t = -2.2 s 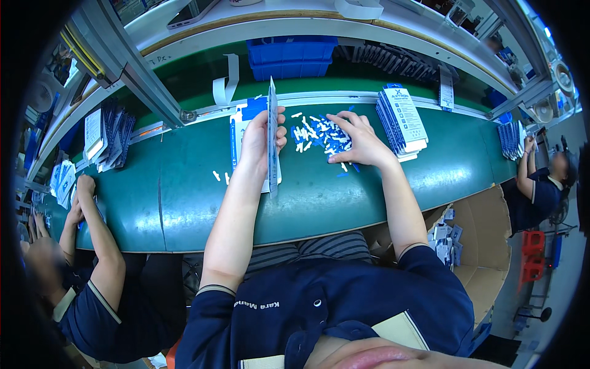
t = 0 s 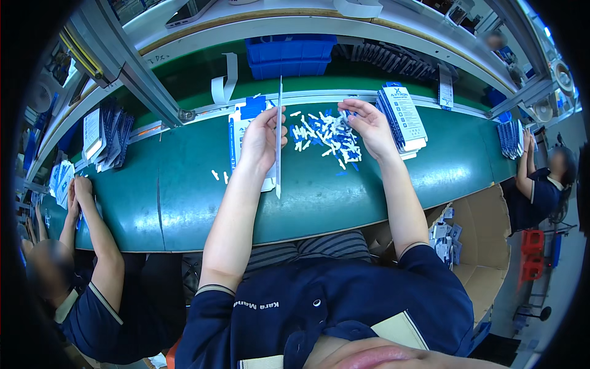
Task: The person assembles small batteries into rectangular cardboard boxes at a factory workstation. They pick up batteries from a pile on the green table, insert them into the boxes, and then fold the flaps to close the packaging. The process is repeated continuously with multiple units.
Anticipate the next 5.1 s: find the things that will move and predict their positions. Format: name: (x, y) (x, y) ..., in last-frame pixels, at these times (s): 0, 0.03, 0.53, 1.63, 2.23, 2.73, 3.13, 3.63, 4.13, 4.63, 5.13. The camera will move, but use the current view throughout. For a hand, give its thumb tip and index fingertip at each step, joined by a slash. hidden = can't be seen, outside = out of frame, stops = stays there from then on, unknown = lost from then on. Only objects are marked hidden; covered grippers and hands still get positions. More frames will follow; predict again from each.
flat blue and white battery box: (279, 138) (281, 138) (306, 145) (371, 113) (339, 118) (332, 122) (330, 123) (325, 129) (334, 124) (330, 115) (327, 131)
left hand: (273, 108)/(284, 108) (273, 107)/(284, 108) (283, 109)/(286, 109) (334, 142)/(324, 108) (311, 123)/(319, 108) (308, 121)/(308, 109) (303, 123)/(305, 108) (306, 128)/(307, 118) (315, 128)/(314, 121) (311, 122)/(311, 103) (306, 115)/(294, 90)
right hand: (349, 120)/(344, 102) (349, 119)/(344, 102) (341, 114)/(331, 106) (377, 124)/(354, 98) (338, 131)/(358, 96) (338, 132)/(348, 99) (346, 131)/(346, 100) (342, 136)/(336, 105) (339, 133)/(347, 98) (342, 129)/(347, 87) (362, 120)/(304, 123)

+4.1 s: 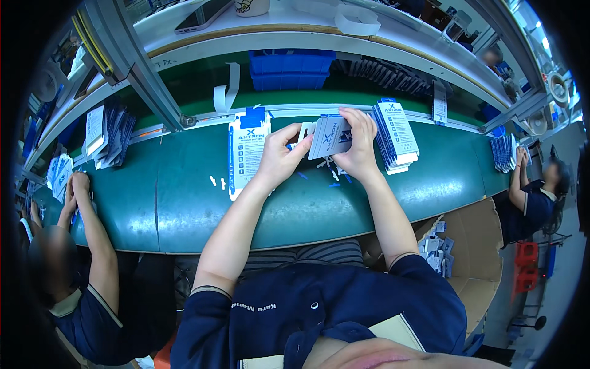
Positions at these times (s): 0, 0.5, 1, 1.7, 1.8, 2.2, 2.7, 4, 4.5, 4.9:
flat blue and white battery box: (329, 137) (326, 129) (322, 144) (308, 166) (307, 166) (304, 167) (300, 167) (298, 177) (300, 176) (305, 174)
left hand: (310, 141)/(311, 134) (308, 135)/(308, 116) (303, 128)/(292, 104) (298, 133)/(294, 133) (302, 136)/(297, 133) (302, 136)/(294, 133) (298, 132)/(291, 130) (300, 133)/(296, 139) stops
right hand: (334, 146)/(342, 113) (337, 142)/(342, 103) (356, 134)/(300, 135) (310, 138)/(308, 121) (312, 136)/(309, 120) (311, 136)/(310, 118) (311, 134)/(309, 125) (307, 135)/(304, 142) (309, 134)/(307, 143) (308, 133)/(304, 136)

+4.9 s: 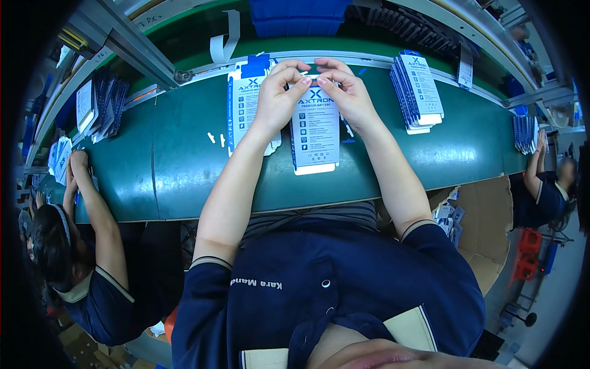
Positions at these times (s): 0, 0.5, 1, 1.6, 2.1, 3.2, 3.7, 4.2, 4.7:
flat blue and white battery box: (315, 127) (312, 123) (309, 126) (313, 120) (307, 97) (311, 72) (322, 83) (321, 110) (318, 116)
left hand: (308, 82)/(305, 88) (305, 76)/(304, 87) (309, 80)/(306, 86) (312, 78)/(310, 76) (296, 64)/(281, 53) (281, 59)/(277, 57) (304, 68)/(303, 68) (306, 74)/(305, 74) (297, 71)/(298, 72)
right hand: (319, 81)/(314, 85) (320, 79)/(313, 80) (318, 82)/(315, 88) (323, 81)/(318, 80) (329, 77)/(335, 49) (323, 76)/(315, 75) (338, 64)/(326, 67) (334, 71)/(337, 68) (339, 68)/(331, 71)

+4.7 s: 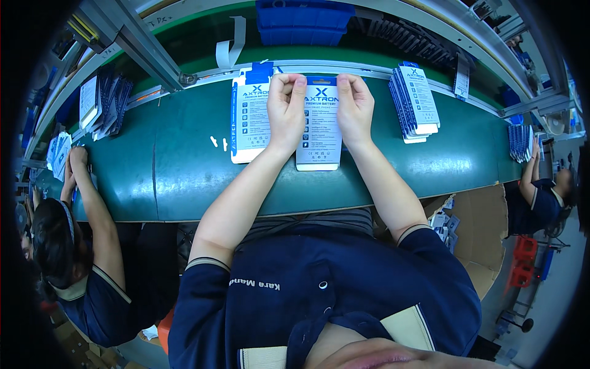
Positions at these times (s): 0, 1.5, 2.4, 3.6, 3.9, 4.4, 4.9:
flat blue and white battery box: (319, 124) (321, 130) (323, 127) (321, 132) (321, 138) (310, 103) (416, 91)
left hand: (301, 79)/(301, 81) (294, 93)/(297, 91) (313, 88)/(310, 84) (311, 89)/(312, 90) (316, 95)/(315, 96) (282, 69)/(284, 72) (292, 63)/(297, 62)
right hand: (341, 78)/(333, 80) (343, 81)/(340, 93) (328, 84)/(329, 79) (322, 92)/(319, 92) (324, 96)/(325, 95) (303, 122)/(322, 79) (402, 107)/(421, 88)

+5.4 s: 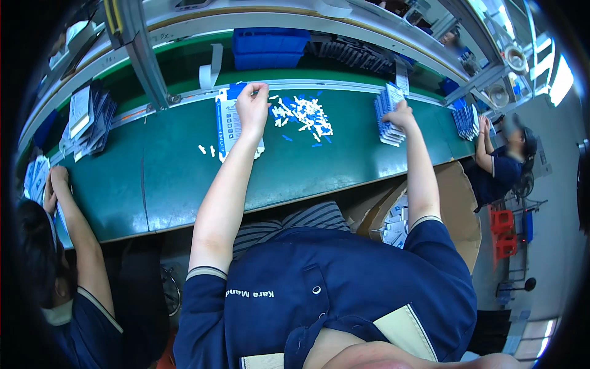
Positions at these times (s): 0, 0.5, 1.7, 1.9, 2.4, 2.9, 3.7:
stack of flat blue and white boxes: (391, 115) (414, 245) hidden hidden hidden hidden hidden
left hand: (266, 85)/(267, 86) (276, 88)/(277, 90) (264, 86)/(268, 90) (256, 86)/(258, 92) (246, 108)/(225, 98) (238, 113)/(219, 96) (241, 120)/(228, 107)
right hand: (383, 120)/(400, 103) (420, 243)/(427, 242) (267, 105)/(273, 84) (256, 121)/(260, 89) (248, 136)/(244, 114) (247, 135)/(245, 116) (251, 136)/(248, 120)

